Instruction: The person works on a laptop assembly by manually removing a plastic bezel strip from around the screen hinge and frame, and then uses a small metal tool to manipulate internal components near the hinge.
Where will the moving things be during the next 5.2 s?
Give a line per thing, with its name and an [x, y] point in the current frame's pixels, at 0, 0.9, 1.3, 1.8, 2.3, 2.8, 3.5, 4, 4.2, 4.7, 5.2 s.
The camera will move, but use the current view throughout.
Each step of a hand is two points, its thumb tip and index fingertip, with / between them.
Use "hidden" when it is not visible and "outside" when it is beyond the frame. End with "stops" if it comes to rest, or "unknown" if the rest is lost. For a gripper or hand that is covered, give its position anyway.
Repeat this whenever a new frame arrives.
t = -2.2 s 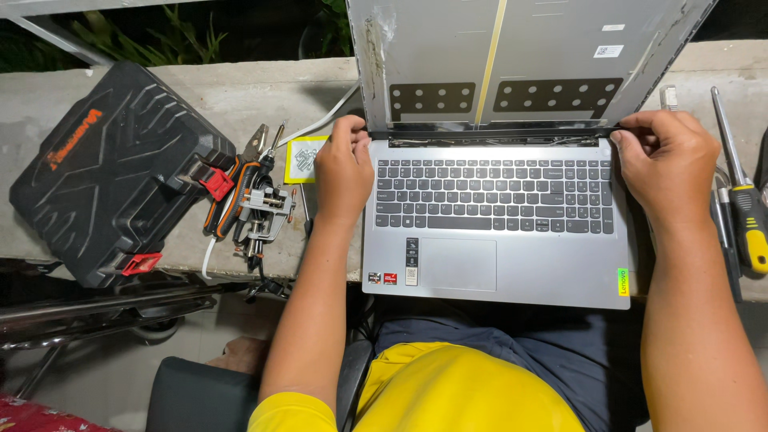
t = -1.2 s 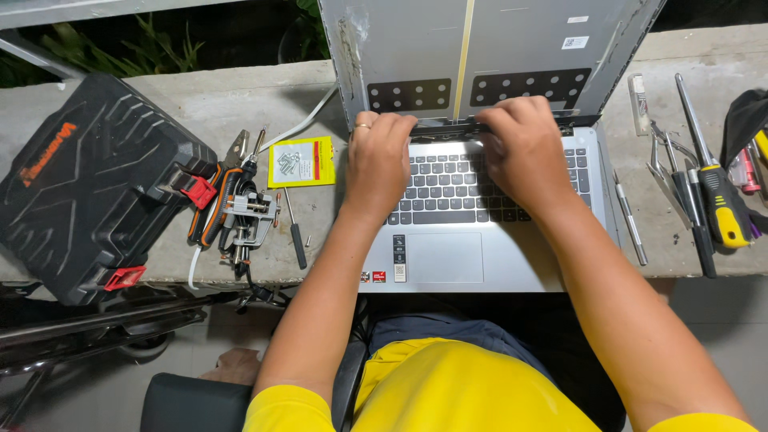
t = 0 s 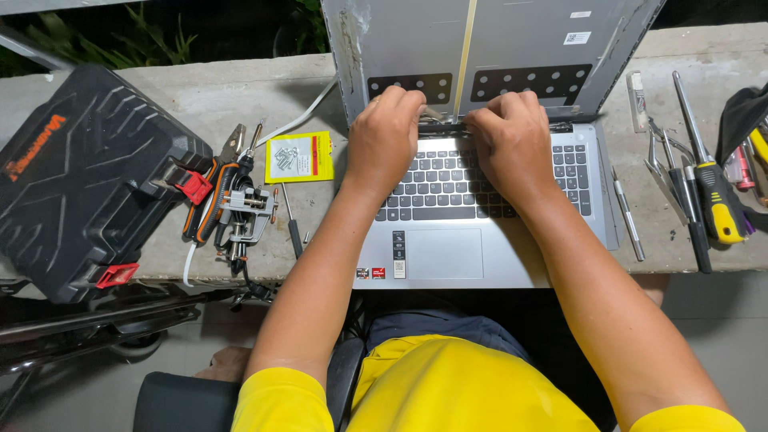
left hand: [420, 104]/[423, 107] [367, 104]/[376, 93] [372, 128]/[375, 122] [375, 133]/[379, 128] [378, 138]/[378, 133] [395, 137]/[397, 130] [439, 148]/[436, 131] [398, 134]/[409, 121] [404, 145]/[413, 131] [433, 155]/[429, 128] [389, 138]/[396, 134]
right hand: [477, 122]/[470, 125] [475, 123]/[470, 122] [477, 127]/[471, 125] [478, 120]/[472, 121] [479, 117]/[471, 119] [480, 125]/[455, 112] [475, 126]/[468, 126] [483, 110]/[467, 110] [485, 110]/[466, 112] [484, 120]/[467, 115] [477, 122]/[469, 125]

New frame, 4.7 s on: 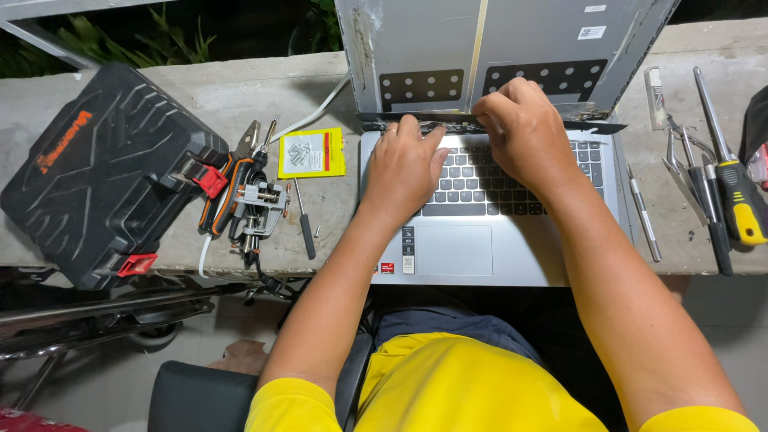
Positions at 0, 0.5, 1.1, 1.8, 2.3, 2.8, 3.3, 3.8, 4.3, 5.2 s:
long black plastic bezel strip: [482, 121] [481, 124] [492, 148] [499, 168] [508, 144] [494, 118] [490, 118] [487, 120] stops
left hand: [445, 153]/[441, 126] [401, 135]/[407, 131] [344, 133]/[354, 112] [444, 180]/[449, 159] [421, 151]/[428, 148] [393, 128]/[400, 119] [381, 125]/[390, 120] [380, 125]/[382, 121] [354, 126]/[362, 119] [377, 125]/[369, 128]
right hand: [497, 118]/[479, 113] [490, 121]/[481, 123] [508, 143]/[501, 145] [508, 165]/[503, 169] [606, 142]/[602, 135] [604, 112]/[603, 105] [603, 112]/[601, 109] [599, 112]/[602, 115] [599, 111]/[610, 114] [594, 114]/[618, 123]

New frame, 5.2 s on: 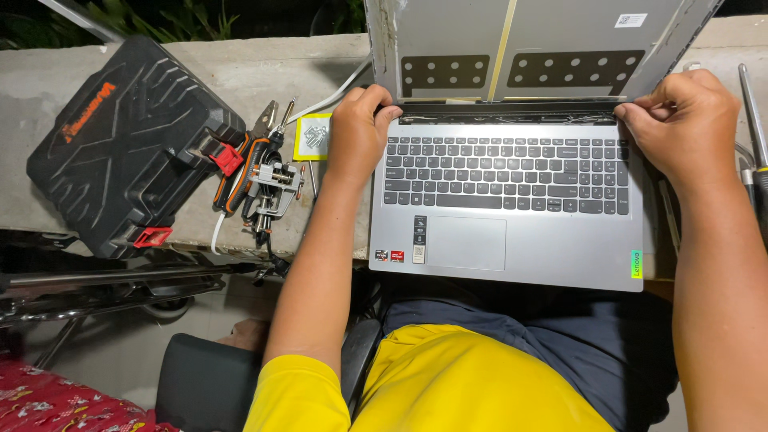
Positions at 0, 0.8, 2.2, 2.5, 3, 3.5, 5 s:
left hand: [396, 107]/[388, 110] [361, 114]/[375, 108] [389, 113]/[379, 114] [388, 109]/[380, 113] [390, 112]/[374, 93] [372, 113]/[379, 114] [385, 107]/[371, 87]

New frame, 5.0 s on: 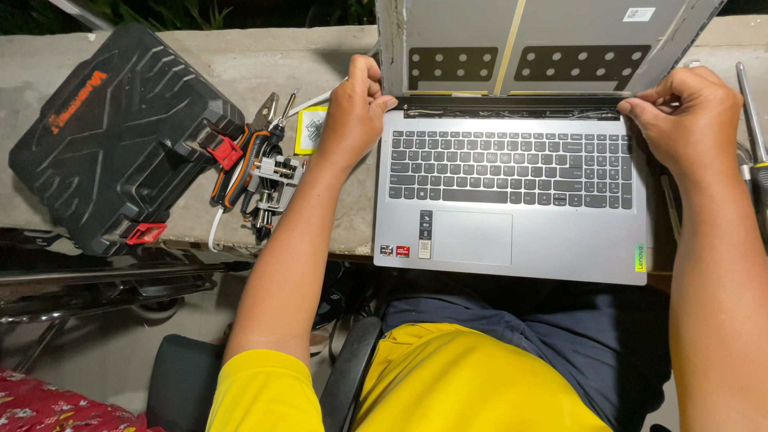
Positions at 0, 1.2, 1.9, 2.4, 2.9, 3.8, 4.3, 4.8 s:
left hand: [392, 100]/[378, 79] [383, 103]/[377, 110] [380, 103]/[373, 106] [380, 104]/[377, 109] [379, 103]/[374, 109] [385, 104]/[375, 106] [392, 101]/[369, 105] [404, 103]/[397, 87]
right hand: [624, 102]/[646, 107] [628, 105]/[646, 106] [646, 102]/[656, 83] [641, 98]/[658, 96] [628, 103]/[661, 107] [634, 101]/[661, 109] [624, 100]/[658, 106] [611, 99]/[649, 83]

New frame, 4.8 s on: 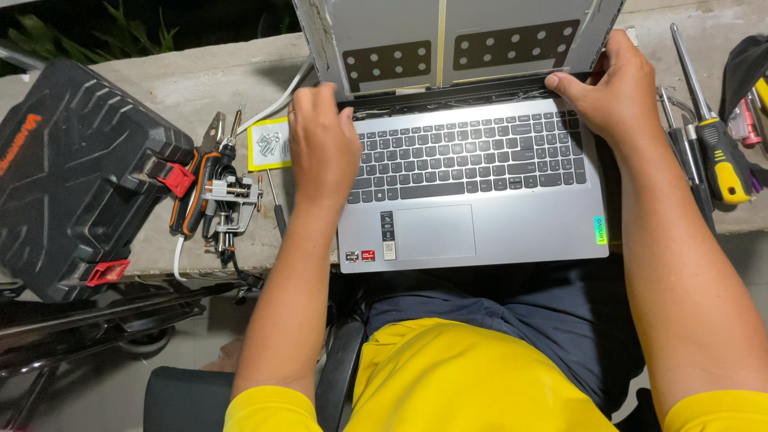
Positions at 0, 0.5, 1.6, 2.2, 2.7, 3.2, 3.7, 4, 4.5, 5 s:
left hand: [346, 112]/[336, 97] [396, 130]/[416, 90] [456, 140]/[422, 102] [456, 140]/[424, 101] [459, 142]/[429, 108] [460, 139]/[431, 105] [478, 148]/[439, 109] [497, 147]/[481, 104] stops
right hand: [552, 81]/[586, 61] [551, 82]/[579, 58] [569, 61]/[583, 62] [484, 120]/[487, 107] [504, 113]/[492, 99] [506, 91]/[507, 82] [502, 91]/[514, 90] [502, 90]/[514, 91] [510, 102]/[491, 94] [510, 110]/[486, 99]

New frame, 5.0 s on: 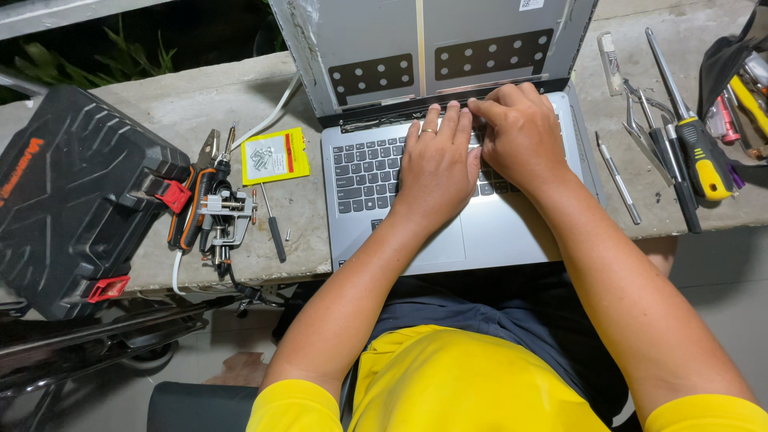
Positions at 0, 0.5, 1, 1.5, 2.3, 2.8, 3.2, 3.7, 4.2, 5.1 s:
long black plastic bezel strip: [442, 101] [441, 101] [458, 95] [461, 95] [457, 98] [455, 99] [456, 98] [453, 99] [454, 102] [424, 107]
left hand: [478, 150]/[467, 109] [472, 158]/[462, 118] [300, 146]/[302, 132] [325, 119]/[317, 123] [296, 122]/[297, 97] [315, 119]/[310, 125] [316, 120]/[314, 122] [312, 118]/[311, 125] [325, 120]/[317, 121] [312, 119]/[302, 107]
right hand: [494, 116]/[471, 106] [494, 123]/[474, 118] [499, 116]/[468, 105] [426, 132]/[396, 117] [368, 135]/[334, 126] [366, 131]/[326, 113] [362, 127]/[328, 114] [381, 145]/[364, 135] [428, 179]/[414, 167] [611, 170]/[611, 155]

